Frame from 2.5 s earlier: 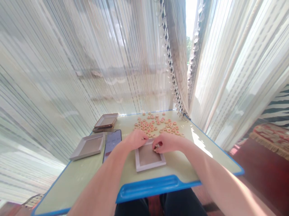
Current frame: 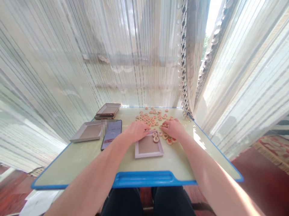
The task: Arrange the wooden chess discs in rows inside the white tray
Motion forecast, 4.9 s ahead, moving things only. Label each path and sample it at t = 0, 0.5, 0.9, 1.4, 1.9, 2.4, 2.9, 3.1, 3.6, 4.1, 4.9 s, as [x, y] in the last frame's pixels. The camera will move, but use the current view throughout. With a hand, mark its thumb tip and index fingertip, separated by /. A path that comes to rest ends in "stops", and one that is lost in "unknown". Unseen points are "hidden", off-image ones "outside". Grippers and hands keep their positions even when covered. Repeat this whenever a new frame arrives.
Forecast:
left hand: [149, 132]/[148, 132] [146, 130]/[146, 134] [145, 130]/[146, 134] [145, 130]/[147, 134] [146, 131]/[148, 134] [147, 131]/[148, 134] [149, 126]/[144, 131] [151, 127]/[146, 134] [138, 126]/[145, 127] [134, 125]/[140, 123] [132, 126]/[142, 123]
right hand: [161, 126]/[163, 126] [156, 131]/[154, 129] [155, 134]/[153, 132] [156, 134]/[154, 132] [166, 126]/[163, 125] [163, 131]/[161, 131] [170, 127]/[167, 126] [169, 128]/[164, 127] [164, 126]/[163, 128] [164, 126]/[160, 126] [160, 125]/[156, 126]

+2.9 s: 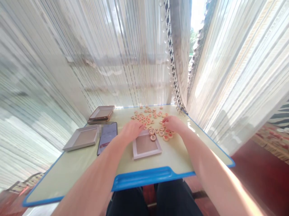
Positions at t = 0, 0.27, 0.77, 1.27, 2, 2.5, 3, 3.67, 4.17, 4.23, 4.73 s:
left hand: [144, 126]/[141, 132] [147, 127]/[142, 134] [134, 127]/[141, 127] [130, 126]/[135, 124] [128, 128]/[138, 123] [131, 128]/[137, 128] [134, 125]/[141, 121] [134, 121]/[137, 117] [131, 124]/[137, 121] [131, 124]/[138, 122] [134, 124]/[139, 122]
right hand: [166, 124]/[162, 124] [164, 125]/[160, 125] [160, 124]/[159, 126] [159, 124]/[156, 124] [155, 124]/[152, 125] [156, 125]/[155, 125] unknown

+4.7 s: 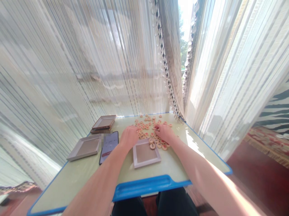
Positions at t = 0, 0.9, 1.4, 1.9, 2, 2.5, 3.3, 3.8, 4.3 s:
round wooden chess disc: hidden hidden hidden hidden hidden hidden hidden [157, 137] [146, 148]
left hand: [135, 132]/[140, 130] [141, 137]/[144, 139] [141, 137]/[144, 139] [143, 138]/[145, 140] [143, 138]/[145, 139] [141, 132]/[144, 133] [142, 139]/[144, 139] [141, 138]/[143, 139] [138, 138]/[139, 140]
right hand: [156, 130]/[155, 128] [153, 146]/[150, 145] [153, 145]/[149, 147] [154, 144]/[153, 143] [154, 145]/[152, 144] [172, 130]/[169, 129] [162, 137]/[163, 137] [157, 137]/[160, 137] [143, 155]/[147, 151]

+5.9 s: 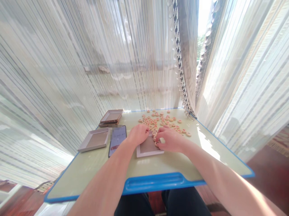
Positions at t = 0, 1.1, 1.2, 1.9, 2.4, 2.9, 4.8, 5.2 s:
left hand: [146, 132]/[147, 135] [145, 128]/[145, 126] [144, 128]/[142, 126] [141, 127]/[145, 127] [140, 131]/[149, 131] [143, 131]/[151, 131] [138, 126]/[141, 122] [150, 129]/[148, 124]
right hand: [157, 144]/[157, 144] [181, 125]/[179, 125] [181, 126]/[180, 126] [167, 131]/[165, 132] [165, 132]/[166, 132] [165, 131]/[165, 130] [171, 125]/[168, 125] [164, 128]/[161, 127]

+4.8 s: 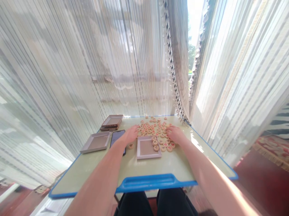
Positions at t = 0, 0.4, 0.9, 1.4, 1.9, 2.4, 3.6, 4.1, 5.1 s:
left hand: [137, 131]/[140, 127] [148, 134]/[146, 129] [139, 133]/[143, 130] [143, 133]/[148, 135] [145, 137]/[148, 139] [146, 138]/[148, 141] [145, 135]/[149, 137] [145, 134]/[148, 135] [141, 135]/[148, 132]
right hand: [168, 131]/[165, 131] [161, 134]/[158, 133] [164, 135]/[161, 137] [164, 137]/[161, 138] [163, 136]/[161, 136] [156, 145]/[154, 142] [163, 136]/[163, 136] [165, 135]/[165, 135] [170, 133]/[169, 133]

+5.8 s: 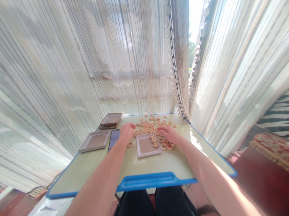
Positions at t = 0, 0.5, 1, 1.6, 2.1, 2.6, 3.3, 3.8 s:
left hand: [131, 131]/[136, 128] [135, 134]/[142, 134] [143, 134]/[146, 137] [138, 133]/[144, 134] [142, 133]/[145, 134] [142, 134]/[145, 137] [143, 135]/[144, 139] unknown
right hand: [161, 131]/[157, 130] [168, 131]/[164, 130] [173, 134]/[171, 133] [183, 143]/[178, 137] [175, 141]/[173, 137] [172, 138]/[172, 137] [159, 148]/[156, 149] [158, 147]/[158, 148]

